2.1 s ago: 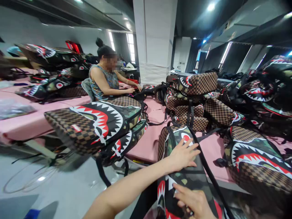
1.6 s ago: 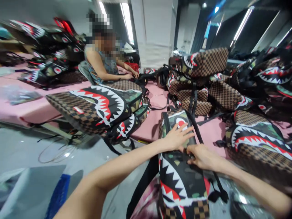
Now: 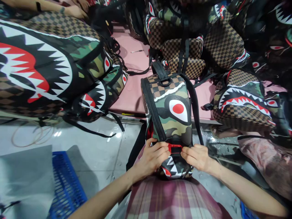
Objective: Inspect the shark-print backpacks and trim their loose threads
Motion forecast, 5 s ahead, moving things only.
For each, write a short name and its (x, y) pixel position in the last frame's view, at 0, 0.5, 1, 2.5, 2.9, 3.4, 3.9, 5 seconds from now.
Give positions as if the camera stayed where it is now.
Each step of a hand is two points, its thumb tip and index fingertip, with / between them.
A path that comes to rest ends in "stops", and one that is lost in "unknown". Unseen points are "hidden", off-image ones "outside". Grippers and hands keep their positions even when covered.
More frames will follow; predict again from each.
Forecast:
camo and checkered shark-print backpack: (169, 125) (157, 127) (157, 129) (160, 131) (159, 131) (164, 134) (191, 65) (180, 71)
metal thread snips: hidden (189, 126) (174, 116) (169, 120) (181, 118) (187, 105) hidden (207, 79)
left hand: (165, 153)/(171, 156) (147, 126)/(147, 128) (157, 117)/(156, 117) (164, 115)/(161, 118) (160, 99)/(156, 112) (143, 90)/(144, 94) (174, 86)/(169, 94) (193, 17)/(191, 28)
right hand: (185, 155)/(183, 157) (182, 128)/(180, 122) (174, 119)/(172, 114) (169, 122)/(168, 118) (177, 119)/(175, 116) (184, 105)/(179, 103) unknown

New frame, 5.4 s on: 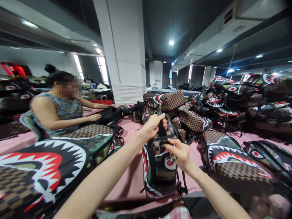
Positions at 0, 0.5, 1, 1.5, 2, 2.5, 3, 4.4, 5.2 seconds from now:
camo and checkered shark-print backpack: (161, 159) (171, 161) (175, 166) (188, 182) (184, 188) (179, 179) (175, 173) (174, 170) (172, 164)
metal thread snips: (174, 158) (202, 161) (208, 175) (206, 168) (202, 175) (222, 165) (204, 147) (182, 127) (202, 145)
left hand: (167, 114)/(166, 120) (170, 119)/(163, 125) unknown
right hand: (172, 149)/(166, 147) (193, 153)/(192, 142) (198, 164)/(198, 155) (194, 163)/(201, 155) (202, 163)/(198, 164) (220, 164)/(215, 162) (209, 150)/(205, 150) (176, 128)/(180, 135) (191, 145)/(198, 152)

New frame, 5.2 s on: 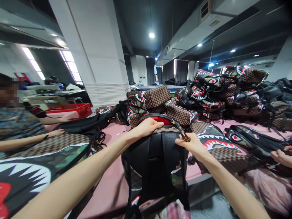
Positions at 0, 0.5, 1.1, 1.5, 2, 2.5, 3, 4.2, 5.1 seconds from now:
camo and checkered shark-print backpack: (156, 163) (155, 163) (157, 168) (156, 169) (159, 170) (160, 172) (160, 172) (170, 163) (160, 191)
metal thread snips: (185, 137) (184, 137) (169, 144) (169, 137) (169, 139) (166, 142) (167, 143) (200, 136) (200, 137)
left hand: (165, 123)/(157, 132) (128, 144)/(127, 154) (144, 162)/(137, 163) (150, 145)/(151, 143) (148, 142)/(148, 145) (148, 143)/(149, 145) (148, 142)/(148, 146) (151, 147)/(144, 158) (136, 144)/(145, 141)
right hand: (174, 139)/(182, 145) (174, 141)/(185, 143) (169, 143)/(171, 132) (167, 141)/(168, 133) (171, 141)/(168, 134) (169, 142)/(166, 137) (168, 143)/(168, 143) (194, 137)/(194, 131) (183, 135)/(180, 136)

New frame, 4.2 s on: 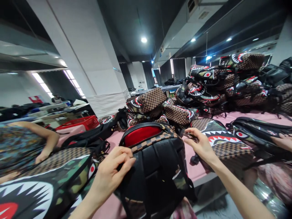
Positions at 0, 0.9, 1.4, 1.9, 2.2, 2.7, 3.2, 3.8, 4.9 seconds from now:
camo and checkered shark-print backpack: (154, 170) (137, 205) (153, 218) (151, 212) (150, 211) (151, 210) (149, 209) (149, 209) (154, 182)
metal thread snips: (190, 136) (180, 139) (171, 175) (174, 183) (178, 184) (179, 188) (177, 198) (175, 199) (173, 151)
left hand: (131, 156)/(126, 168) (108, 156)/(122, 151) (134, 193)/(144, 194) (134, 192)/(144, 193) (134, 192)/(144, 192) (140, 194)/(135, 188) (165, 205)/(166, 206) (165, 204)/(165, 208) (155, 137)/(156, 136)
right hand: (183, 138)/(183, 132) (163, 140)/(164, 140) (163, 179)/(166, 181) (167, 188)/(174, 192) (171, 189)/(178, 196) (171, 196)/(174, 197) (179, 201)/(180, 195) (178, 201)/(179, 200) (169, 154)/(170, 155)

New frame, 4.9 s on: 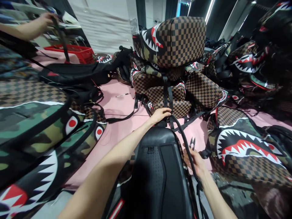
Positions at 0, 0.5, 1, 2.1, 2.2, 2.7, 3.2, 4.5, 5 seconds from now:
camo and checkered shark-print backpack: (157, 176) (155, 173) (156, 173) (162, 213) (160, 217) outside outside (147, 194) (155, 194)
metal thread snips: (192, 145) (194, 146) (198, 147) (211, 163) (211, 165) (204, 183) (196, 183) (193, 184) (196, 183)
left hand: (169, 114)/(171, 112) (164, 123)/(164, 125) (180, 121)/(173, 123) unknown
right hand: (186, 148)/(185, 148) (187, 149)/(187, 150) (195, 151)/(191, 156) (203, 167)/(200, 169) (203, 169)/(199, 169) (209, 190)/(208, 178) (201, 186)/(198, 182) (188, 191)/(186, 183) (189, 191)/(189, 180)

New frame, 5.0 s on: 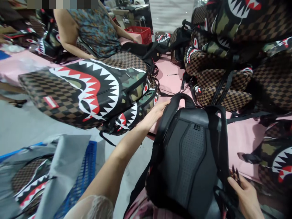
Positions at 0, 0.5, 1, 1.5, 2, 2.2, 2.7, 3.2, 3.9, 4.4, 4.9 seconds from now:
camo and checkered shark-print backpack: (189, 161) (185, 165) (187, 163) (187, 156) (188, 156) (187, 156) (186, 158) (187, 167) (188, 175) (188, 176) (187, 170)
metal thread snips: (236, 176) (264, 185) (212, 138) (182, 112) (179, 113) (178, 114) (212, 116) (214, 129) (206, 162) (205, 161) hidden
right hand: (226, 177)/(226, 169) (266, 190)/(270, 180) (185, 114)/(183, 114) (183, 115)/(186, 112) (180, 115)/(182, 116) (179, 115)/(182, 117) (202, 115)/(204, 114) (217, 131)/(214, 132) (212, 157)/(204, 155) (211, 156)/(207, 157) unknown

